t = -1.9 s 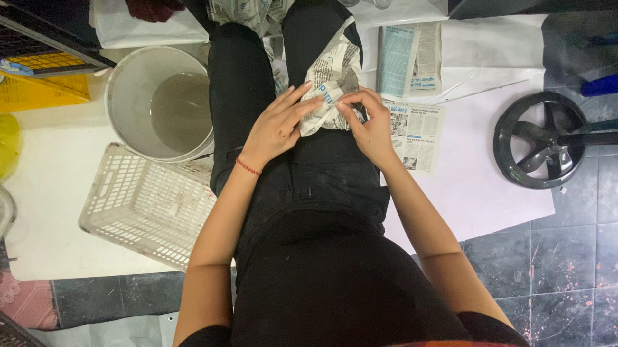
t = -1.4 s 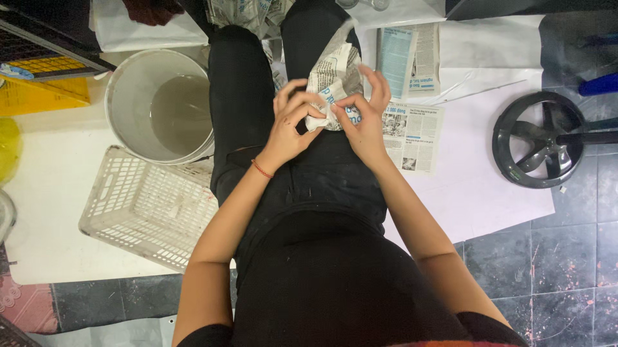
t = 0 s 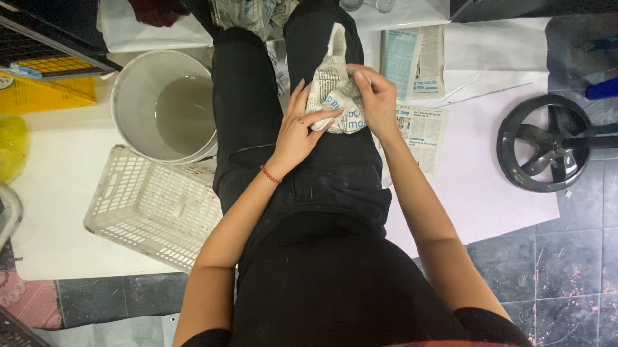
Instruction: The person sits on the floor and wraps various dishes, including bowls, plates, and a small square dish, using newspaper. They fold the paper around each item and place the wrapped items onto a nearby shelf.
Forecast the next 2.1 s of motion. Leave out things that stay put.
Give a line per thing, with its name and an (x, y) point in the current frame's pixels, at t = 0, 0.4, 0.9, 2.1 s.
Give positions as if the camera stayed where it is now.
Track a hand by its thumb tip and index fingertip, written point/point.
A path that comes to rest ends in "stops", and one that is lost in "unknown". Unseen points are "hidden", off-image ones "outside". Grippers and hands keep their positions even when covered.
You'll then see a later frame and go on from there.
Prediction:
newspaper-wrapped round dish: (336, 94) (336, 103) (344, 108) (343, 106)
left hand: (331, 125)/(340, 111) (334, 112)/(322, 76) (338, 107)/(352, 94) (345, 93)/(331, 89)
right hand: (355, 74)/(347, 68) (348, 103)/(346, 89) (363, 102)/(352, 103) (349, 93)/(354, 93)

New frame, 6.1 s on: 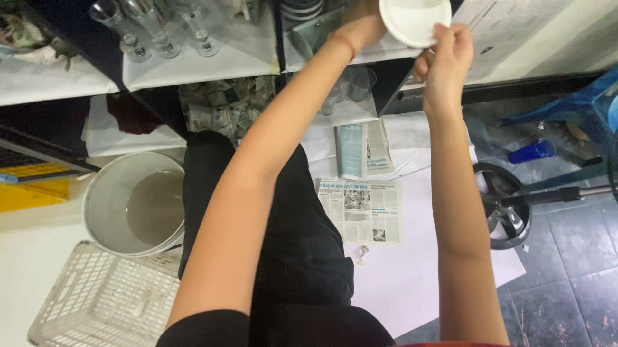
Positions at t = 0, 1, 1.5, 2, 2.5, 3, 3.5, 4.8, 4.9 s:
small round white dish: (414, 14) (269, 176) (275, 178) (286, 185) (297, 201) (293, 211) (262, 194) (229, 198) (231, 196)
torn newspaper sheet with blue headline: hidden hidden (190, 93) (224, 195) (243, 201) (215, 203) (168, 226) (174, 213) (177, 212)
left hand: (394, 10)/outside (203, 119)/(195, 112) (199, 96)/(203, 92) (192, 192)/(203, 170) (217, 195)/(216, 177) (208, 211)/(205, 195) (183, 225)/(129, 208) (154, 264)/(106, 220) (185, 249)/(104, 224)
right hand: (437, 26)/(438, 36) (284, 165)/(289, 160) (290, 168)/(294, 164) (302, 178)/(300, 173) (307, 194)/(296, 187) (299, 204)/(287, 195) (273, 205)/(291, 173) (234, 209)/(230, 206) (237, 209)/(233, 204)

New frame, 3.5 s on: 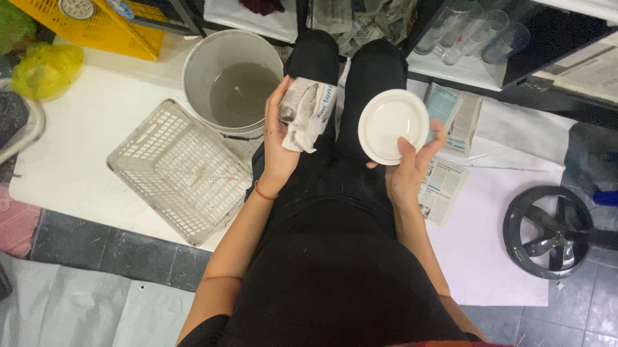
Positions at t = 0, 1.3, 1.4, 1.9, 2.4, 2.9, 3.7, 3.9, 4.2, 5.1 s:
small round white dish: (393, 126) (351, 117) (353, 116) (426, 131) (434, 149) (499, 161) (391, 123) (391, 122) (395, 123) (390, 130)
torn newspaper sheet with blue headline: (307, 113) (311, 105) (312, 105) (362, 112) (379, 124) (382, 125) (373, 118) (368, 118) (371, 119) (379, 122)
left hand: (317, 120)/(287, 77) (298, 139)/(266, 79) (321, 140)/(265, 81) (341, 132)/(326, 87) (392, 161)/(402, 154) (411, 170)/(420, 156) (354, 134)/(362, 125) (351, 126)/(332, 102) (354, 131)/(345, 99) (383, 172)/(392, 135)
right hand: (402, 141)/(433, 119) (350, 129)/(350, 124) (351, 131)/(351, 125) (425, 137)/(424, 135) (434, 161)/(434, 150) (492, 165)/(506, 154) (400, 133)/(411, 113) (400, 131)/(420, 111) (404, 131)/(422, 114) (398, 127)/(402, 119)

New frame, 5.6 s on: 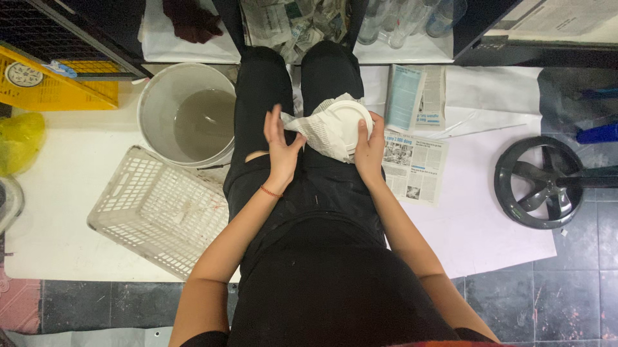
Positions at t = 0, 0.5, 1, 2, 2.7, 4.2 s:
small round white dish: (348, 125) (344, 117) outside outside outside (320, 88)
torn newspaper sheet with blue headline: (325, 129) (310, 127) (295, 122) outside outside (280, 121)
left hand: (305, 138)/(283, 110) (291, 133)/(296, 122) (286, 93)/(288, 95) outside outside (287, 88)/(301, 85)
right hand: (361, 120)/(362, 112) (361, 108)/(361, 101) outside outside outside (333, 80)/(335, 72)

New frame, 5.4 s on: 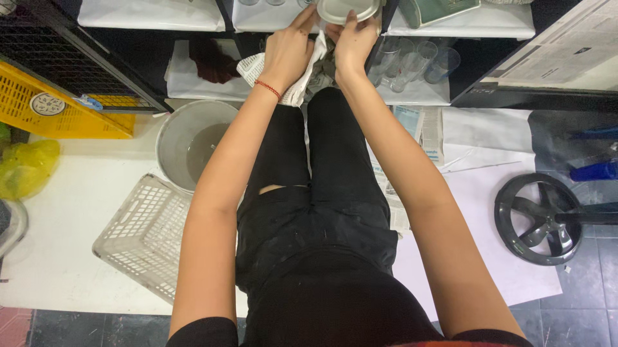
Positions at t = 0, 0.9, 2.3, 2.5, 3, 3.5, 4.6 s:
torn newspaper sheet with blue headline: (295, 75) (339, 112) (314, 178) (312, 180) (321, 180) (326, 203) (314, 169)
green rectangular divided dish: (437, 11) (426, 13) (353, 169) (349, 172) (353, 170) (357, 188) (353, 147)
left hand: (308, 42)/(313, 13) (363, 68)/(363, 56) (332, 136)/(379, 137) (329, 141)/(374, 139) (319, 135)/(368, 132) (328, 136)/(378, 140) (290, 147)/(325, 149)
right hand: (352, 11)/(357, 6) (414, 26)/(429, 9) (364, 208)/(362, 198) (373, 206)/(368, 195) (382, 184)/(383, 173) (375, 171)/(372, 164) (372, 142)/(378, 142)

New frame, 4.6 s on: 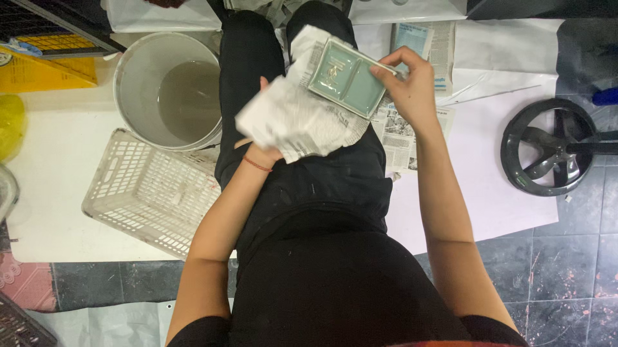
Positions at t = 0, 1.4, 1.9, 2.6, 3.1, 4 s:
torn newspaper sheet with blue headline: (304, 108) (322, 100) (335, 73) (332, 72) (339, 80) (336, 92)
green rectangular divided dish: (349, 78) (328, 82) hidden hidden hidden hidden
left hand: (274, 81)/(317, 81) (295, 100)/(311, 100) (325, 90)/(352, 74) (349, 100)/(349, 81) (346, 103)/(349, 81) (319, 94)/(320, 74)
right hand: (373, 69)/(381, 69) (351, 100)/(353, 95) (361, 94)/(364, 88) (359, 100)/(368, 91) (378, 90)/(380, 94) (369, 74)/(367, 77)

